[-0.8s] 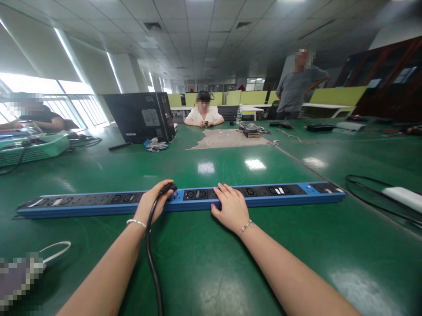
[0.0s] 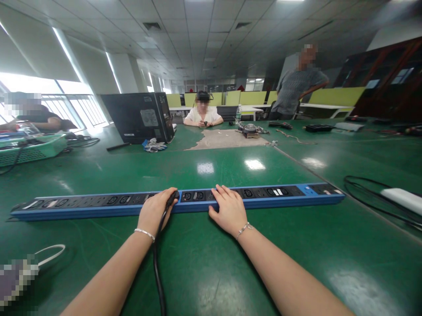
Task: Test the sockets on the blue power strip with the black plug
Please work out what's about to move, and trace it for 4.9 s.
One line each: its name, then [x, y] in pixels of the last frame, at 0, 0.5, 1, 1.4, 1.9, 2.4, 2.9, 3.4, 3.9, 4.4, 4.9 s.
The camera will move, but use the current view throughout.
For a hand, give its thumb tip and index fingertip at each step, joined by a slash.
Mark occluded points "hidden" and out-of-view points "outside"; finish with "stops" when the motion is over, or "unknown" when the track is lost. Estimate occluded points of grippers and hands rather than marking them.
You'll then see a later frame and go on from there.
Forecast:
black plug with cord: [174, 196] [174, 198] [174, 197] [162, 191] [140, 189] [129, 187] [130, 193] [134, 198] [132, 199] [125, 194] [155, 191]
left hand: [176, 199]/[177, 191] [178, 199]/[177, 192] [177, 199]/[177, 191] [164, 192]/[162, 184] [142, 192]/[142, 185] [133, 190]/[132, 183] [132, 196]/[134, 188] [138, 200]/[137, 192] [139, 200]/[139, 192] [127, 195]/[124, 188] [154, 196]/[155, 185]

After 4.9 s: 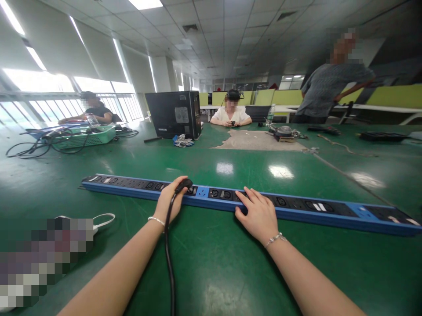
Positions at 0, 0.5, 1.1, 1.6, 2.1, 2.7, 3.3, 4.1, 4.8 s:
black plug with cord: [185, 183] [198, 188] [202, 191] [201, 192] [200, 193] [225, 185] [254, 191] [241, 192] [245, 191]
left hand: [184, 187]/[186, 178] [199, 190]/[200, 182] [202, 195]/[204, 186] [203, 194]/[204, 184] [198, 202]/[199, 181] [205, 201]/[201, 183] [207, 201]/[203, 185] stops

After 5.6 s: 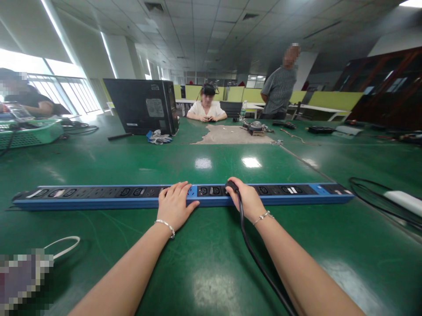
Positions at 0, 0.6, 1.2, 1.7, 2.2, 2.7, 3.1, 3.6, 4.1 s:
black plug with cord: [231, 185] [228, 189] [228, 191] [229, 190] [282, 183] [279, 184] [278, 187] [276, 189] [290, 182]
right hand: [228, 188]/[227, 182] [226, 192]/[225, 184] [227, 193]/[224, 184] [226, 192]/[224, 184] [279, 182]/[277, 177] [279, 186]/[276, 180] [277, 189]/[273, 182] [275, 192]/[271, 184] [288, 184]/[287, 177]

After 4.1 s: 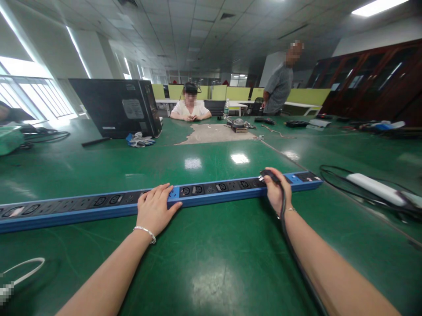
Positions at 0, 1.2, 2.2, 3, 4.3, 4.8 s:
black plug with cord: [267, 174] [287, 177] [307, 169] [297, 175] hidden [289, 176]
right hand: [266, 176]/[265, 169] [285, 178]/[282, 174] [306, 172]/[306, 166] [296, 177]/[293, 173] unknown

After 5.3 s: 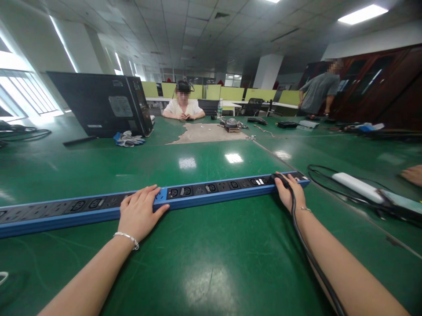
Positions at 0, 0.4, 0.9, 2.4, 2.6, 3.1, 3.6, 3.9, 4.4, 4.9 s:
black plug with cord: [278, 177] [282, 173] [252, 177] [248, 181] [247, 182] [246, 181] [207, 184] [204, 183] [200, 182] [200, 183]
right hand: [277, 179]/[276, 173] [284, 175]/[282, 172] [254, 177]/[252, 175] [247, 184]/[247, 179] [247, 184]/[247, 179] [247, 182]/[247, 175] [208, 184]/[206, 178] [203, 182]/[202, 178] [197, 182]/[199, 178] [197, 184]/[200, 179]

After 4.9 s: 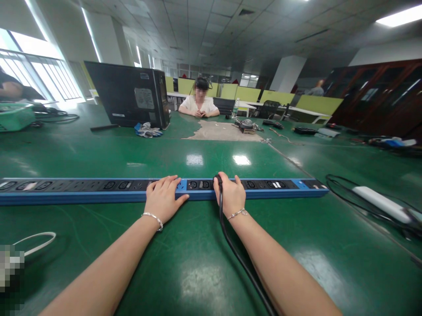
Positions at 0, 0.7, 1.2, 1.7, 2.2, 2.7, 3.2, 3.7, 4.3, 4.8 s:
left hand: [186, 194]/[181, 180] [186, 194]/[181, 180] [185, 194]/[181, 180] [185, 194]/[181, 180] [185, 195]/[181, 180] [185, 194]/[181, 180] [185, 194]/[181, 180] [185, 194]/[181, 180] [185, 194]/[178, 176] [164, 184]/[166, 173]

